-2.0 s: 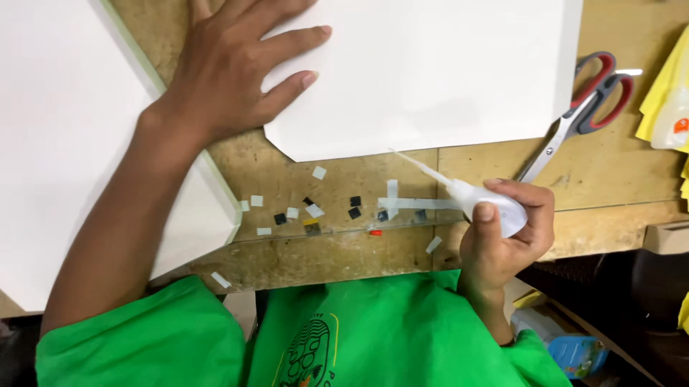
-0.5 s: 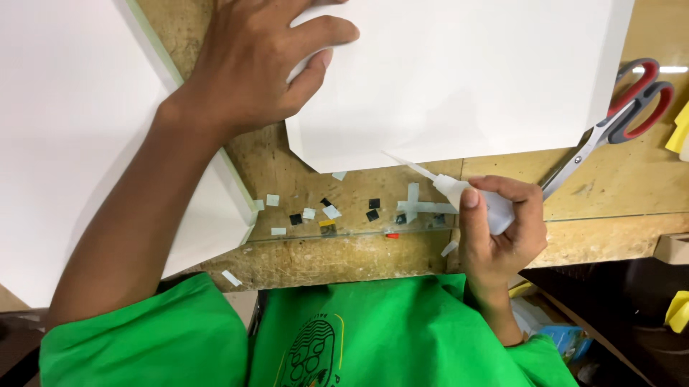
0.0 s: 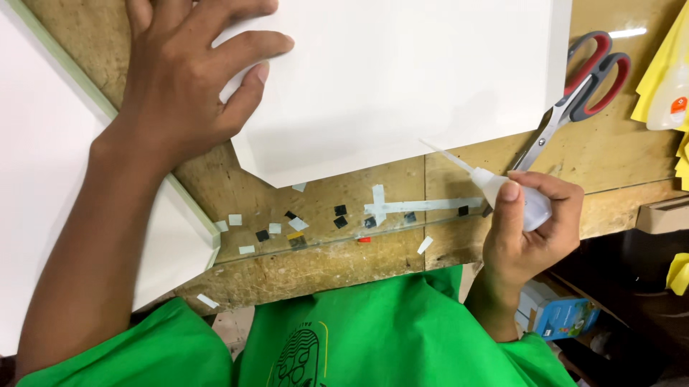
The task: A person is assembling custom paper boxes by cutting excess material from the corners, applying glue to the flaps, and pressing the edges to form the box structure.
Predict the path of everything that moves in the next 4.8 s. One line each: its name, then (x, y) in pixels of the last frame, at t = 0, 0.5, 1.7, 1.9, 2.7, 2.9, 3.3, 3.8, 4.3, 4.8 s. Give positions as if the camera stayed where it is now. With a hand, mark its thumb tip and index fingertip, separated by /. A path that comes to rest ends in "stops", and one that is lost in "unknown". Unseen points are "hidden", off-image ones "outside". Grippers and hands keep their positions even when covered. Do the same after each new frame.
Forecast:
white paper box sheet with green backing: (388, 59) (388, 59) (388, 59) (388, 59) (371, 10) (372, 11) (370, 3) outside outside (356, 1)
unlabeled translucent glue bottle: (517, 200) (568, 195) (536, 198) (502, 202) (637, 163) (630, 158) stops
red and gray scissors: (562, 111) (562, 111) (562, 111) (562, 111) (562, 111) (562, 111) (562, 111) (575, 91) (585, 78) (601, 118)
left hand: (257, 62)/(282, 50) (258, 60)/(281, 47) (258, 53)/(283, 48) (259, 55)/(284, 46) (402, 182)/(385, 87) (408, 144)/(389, 77) (398, 134)/(389, 74) (400, 127)/(385, 77) (400, 131)/(385, 78) (395, 130)/(378, 75)
right hand: (515, 182)/(523, 181) (576, 174)/(578, 179) (538, 180)/(544, 181) (500, 188)/(507, 185) (631, 163)/(657, 152) (625, 151)/(643, 144) (620, 208)/(613, 215) (550, 134)/(588, 93) (597, 99)/(610, 27) (605, 129)/outside

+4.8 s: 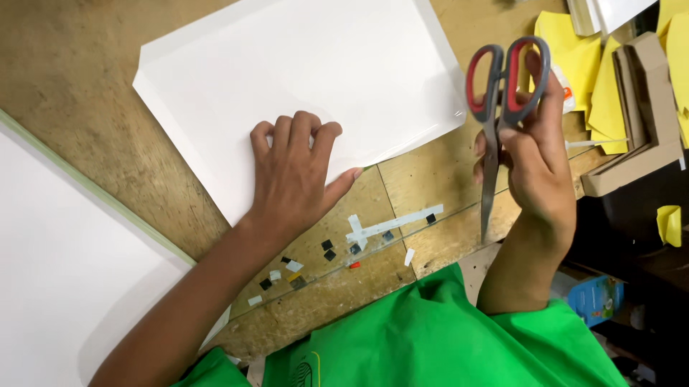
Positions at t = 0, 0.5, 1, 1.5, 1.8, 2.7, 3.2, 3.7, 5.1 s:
white paper box sheet with green backing: (299, 91) (301, 98) (295, 99) (303, 103) (303, 103) (294, 101) (295, 104) (297, 100) (328, 95)
red and gray scissors: (497, 124) (414, 188) (394, 174) (393, 166) (397, 160) (455, 138) (482, 130) (494, 124) (515, 114)
left hand: (357, 170)/(331, 134) (358, 166)/(333, 133) (354, 164)/(328, 133) (353, 168)/(348, 185) (356, 164)/(347, 180) (352, 166)/(349, 176) (341, 170)/(356, 164) (345, 170)/(353, 169) (347, 155)/(371, 103)
right hand: (505, 130)/(530, 59) (403, 195)/(419, 153) (385, 180)/(394, 134) (387, 171)/(389, 125) (394, 164)/(388, 124) (446, 127)/(454, 90) (478, 104)/(488, 75) (498, 100)/(509, 73) (506, 78)/(558, 52)

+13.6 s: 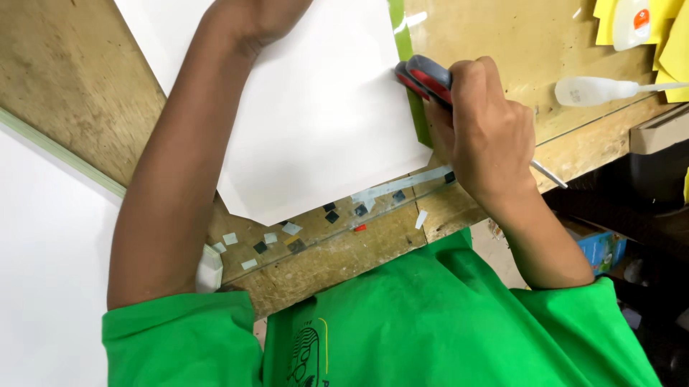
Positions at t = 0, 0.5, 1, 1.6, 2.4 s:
white paper box sheet with green backing: (296, 70) (291, 63) (297, 56) (304, 8) (314, 1)
red and gray scissors: (458, 102) (454, 32) (503, 143) (554, 117) (516, 62)
right hand: (437, 86)/(460, 82) (427, 27)/(453, 4) (464, 132)/(503, 116) (526, 97)/(617, 43) (490, 60)/(535, 28)

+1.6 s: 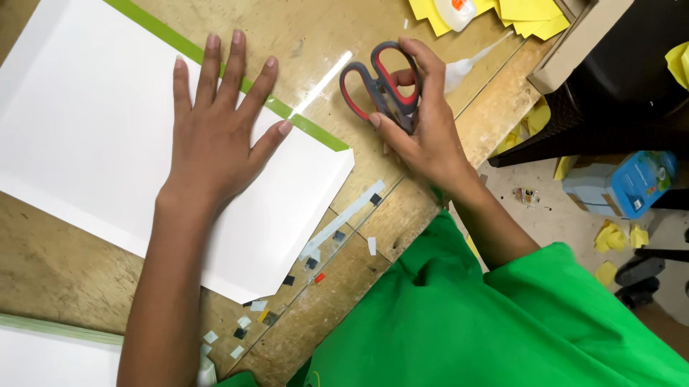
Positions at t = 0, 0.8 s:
red and gray scissors: (401, 116) (365, 82)
right hand: (372, 111)/(404, 43) (342, 92)/(363, 52)

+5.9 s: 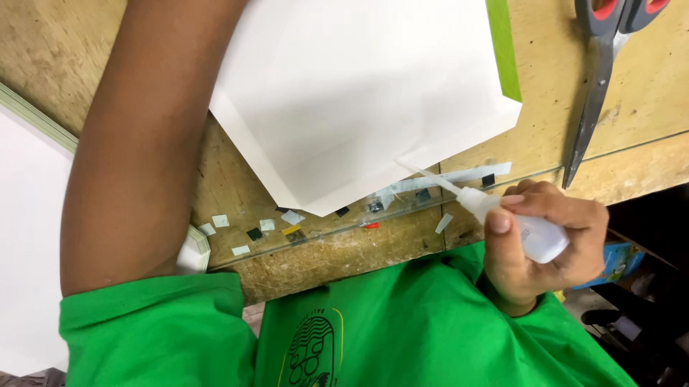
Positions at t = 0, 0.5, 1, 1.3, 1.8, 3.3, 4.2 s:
white paper box sheet with green backing: hidden hidden outside outside outside outside (298, 8)
unlabeled translucent glue bottle: (522, 229) (610, 201) outside outside outside stops
red and gray scissors: (605, 48) (605, 48) (605, 48) (605, 48) (605, 48) (605, 43) (625, 50)
right hand: (501, 211)/(530, 209) (632, 211)/(629, 180) outside outside (668, 71)/outside (565, 71)/(636, 7) (638, 82)/outside

